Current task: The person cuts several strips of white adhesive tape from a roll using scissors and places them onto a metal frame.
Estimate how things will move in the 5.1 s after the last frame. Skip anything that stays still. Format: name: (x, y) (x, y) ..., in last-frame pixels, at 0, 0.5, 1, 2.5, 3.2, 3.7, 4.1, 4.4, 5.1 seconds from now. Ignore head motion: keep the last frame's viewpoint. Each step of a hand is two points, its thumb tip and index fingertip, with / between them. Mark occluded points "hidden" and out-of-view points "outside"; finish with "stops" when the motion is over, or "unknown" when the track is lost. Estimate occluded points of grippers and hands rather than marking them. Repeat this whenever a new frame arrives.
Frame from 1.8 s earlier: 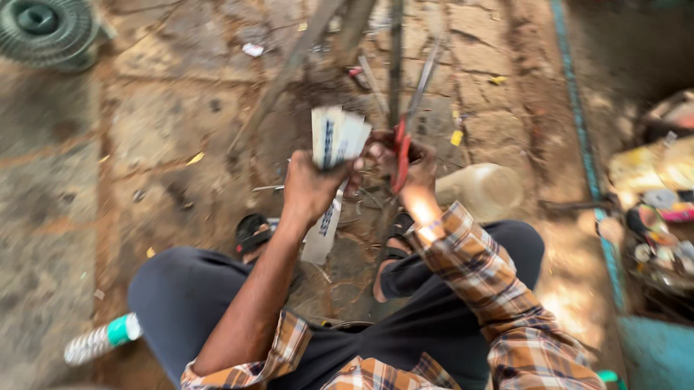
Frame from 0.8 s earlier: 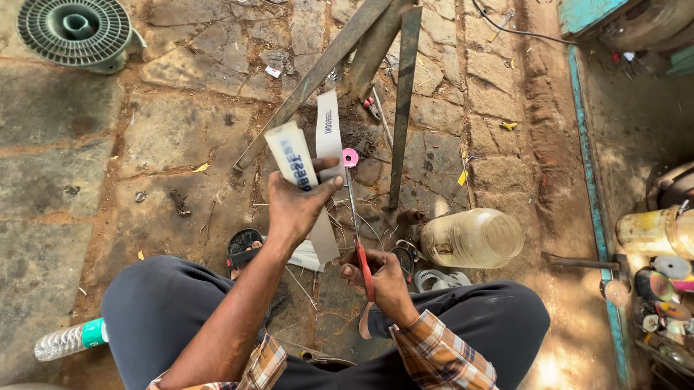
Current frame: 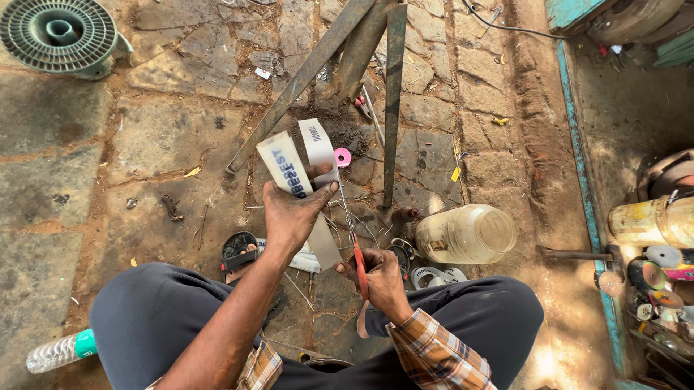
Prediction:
bundle of white INDOBEST strips: (295, 184) (306, 193) (293, 174) (304, 182) (299, 173) (312, 187) (302, 172) (304, 178) (311, 189)
single white INDOBEST strip: (320, 157) (330, 165) (324, 165) (331, 170) (331, 188) (341, 200) (343, 217) (345, 226) (349, 232)
left hand: (334, 185)/(326, 172) (345, 199)/(338, 180) (332, 180)/(329, 165) (341, 187)/(337, 167) (336, 177)/(332, 158) (346, 194)/(340, 170) (335, 176)/(328, 158) (341, 187)/(334, 165) (346, 197)/(340, 176)
right hand: (337, 267)/(353, 276) (339, 258)/(353, 267) (340, 261)/(356, 273) (340, 257)/(342, 253) (339, 259)/(345, 261) (341, 256)/(346, 250) (339, 259)/(345, 255) (340, 258)/(343, 253) (343, 253)/(347, 251)

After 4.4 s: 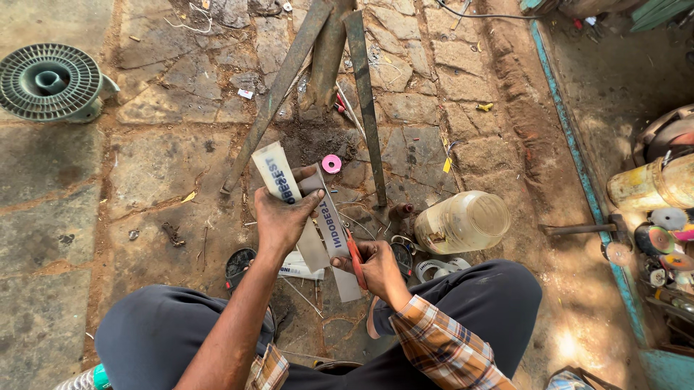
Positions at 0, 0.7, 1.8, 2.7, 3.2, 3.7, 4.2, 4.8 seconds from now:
red-handled scissors: (349, 238) (351, 236) (354, 221) (347, 200) (316, 259) (341, 167) (386, 188) (347, 242)
bundle of white INDOBEST strips: (285, 190) (294, 199) (303, 203) (253, 201) (126, 203) (232, 176) (291, 185) (275, 187)
single white INDOBEST strip: (332, 230) (337, 235) (342, 247) (306, 192) (297, 271) hidden hidden hidden
single white INDOBEST strip: hidden hidden hidden hidden hidden (270, 192) (333, 206) (309, 173)
left hand: (322, 193)/(313, 172) (329, 202)/(321, 182) (335, 207)/(330, 187) (269, 174)/(259, 169) (78, 204)/(130, 168) (262, 163)/(257, 163) (325, 183)/(325, 182) (316, 186)/(306, 168)
right hand: (332, 262)/(337, 257) (335, 257)/(341, 254) (343, 241)/(365, 230) (329, 225)/(332, 214) (309, 263)/(318, 263) (326, 185)/(328, 178) (361, 205)/(363, 189) (333, 264)/(334, 258)

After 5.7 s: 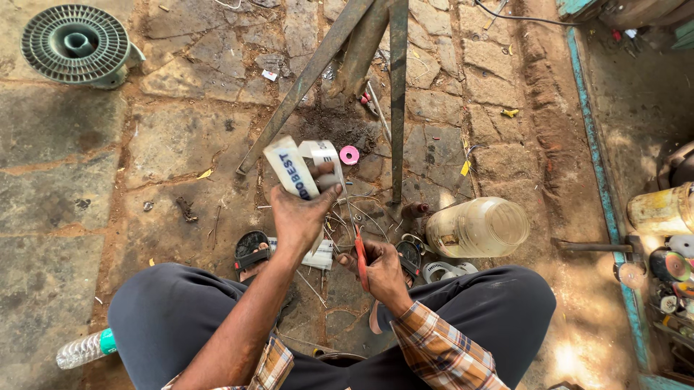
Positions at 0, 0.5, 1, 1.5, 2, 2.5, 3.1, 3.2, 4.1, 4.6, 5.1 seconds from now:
red-handled scissors: (359, 238) (359, 236) (359, 236) (360, 235) (359, 235) (363, 232) (362, 231) (363, 232) (360, 230) (362, 229) (371, 219)
bundle of white INDOBEST strips: (297, 182) (302, 181) (297, 170) (307, 178) (293, 164) (308, 176) (306, 169) (306, 170) (304, 171) (308, 175) (297, 179)
single white INDOBEST strip: (326, 168) (337, 170) (327, 167) (333, 169) (325, 159) (337, 171) (339, 176) (340, 181) (343, 199) (345, 203) (339, 199)
left hand: (338, 187)/(326, 166) (344, 189)/(336, 174) (338, 187)/(330, 160) (343, 197)/(335, 167) (335, 176)/(327, 157) (345, 193)/(339, 170) (346, 180)/(339, 161) (345, 183)/(339, 162) (342, 184)/(337, 164) (345, 191)/(340, 171) (338, 193)/(328, 174)
right hand: (340, 261)/(357, 267) (342, 256)/(355, 264) (341, 256)/(356, 265) (343, 255)/(359, 266) (340, 256)/(356, 266) (344, 251)/(356, 260) (345, 251)/(357, 260) (346, 252)/(357, 260) (343, 251)/(353, 259) (345, 247)/(355, 256) (364, 230)/(366, 218)

